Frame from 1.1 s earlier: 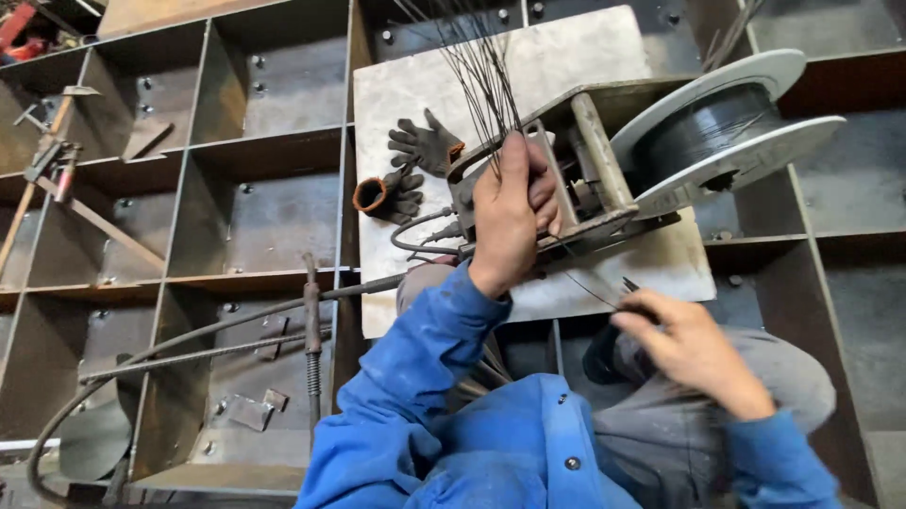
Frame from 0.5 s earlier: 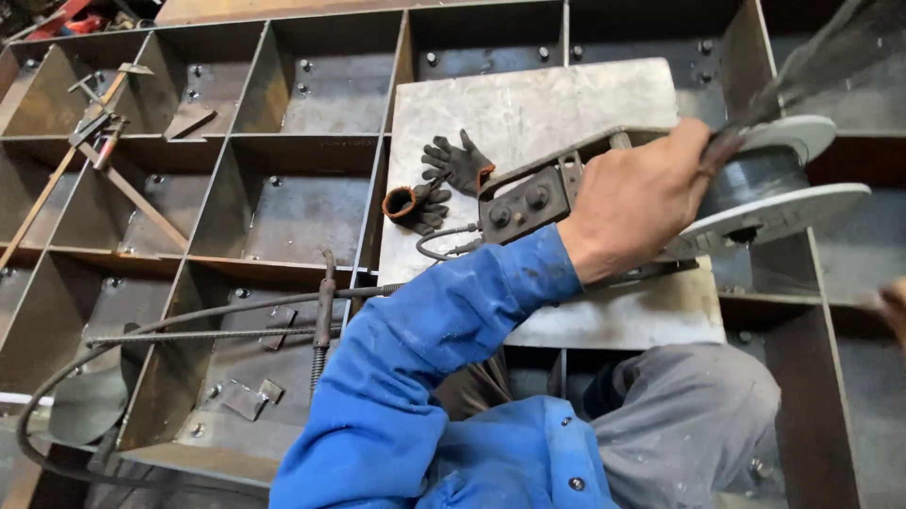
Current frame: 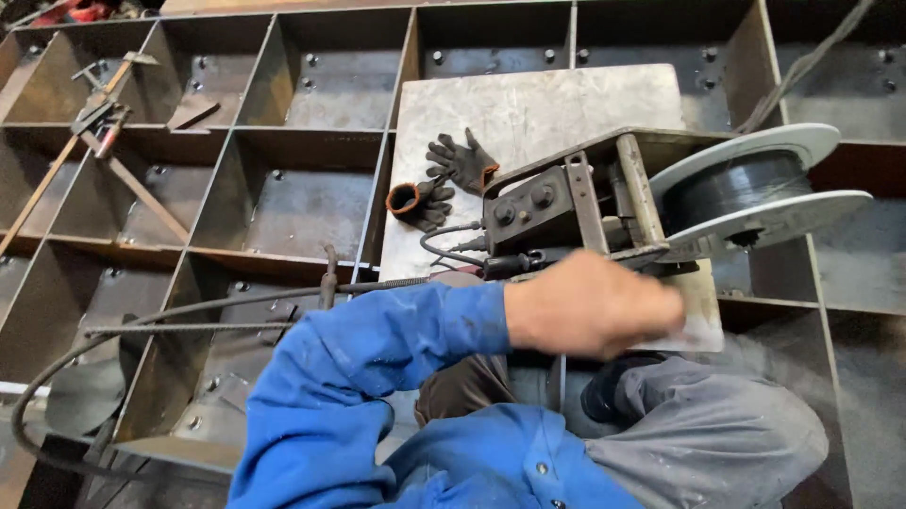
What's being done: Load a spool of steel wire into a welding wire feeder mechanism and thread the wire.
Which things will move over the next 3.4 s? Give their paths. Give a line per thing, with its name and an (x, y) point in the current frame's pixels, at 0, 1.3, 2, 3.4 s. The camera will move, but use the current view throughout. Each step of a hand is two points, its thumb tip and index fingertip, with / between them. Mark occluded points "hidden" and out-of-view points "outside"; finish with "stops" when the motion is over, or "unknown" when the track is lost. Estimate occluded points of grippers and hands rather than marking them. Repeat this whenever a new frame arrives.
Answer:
bundle of thin steel wire: (665, 314) (635, 340) (622, 408) (738, 267)
left hand: (638, 335)/(650, 324) (587, 301)/(591, 292) (568, 363)/(610, 361) (681, 288)/(697, 261)

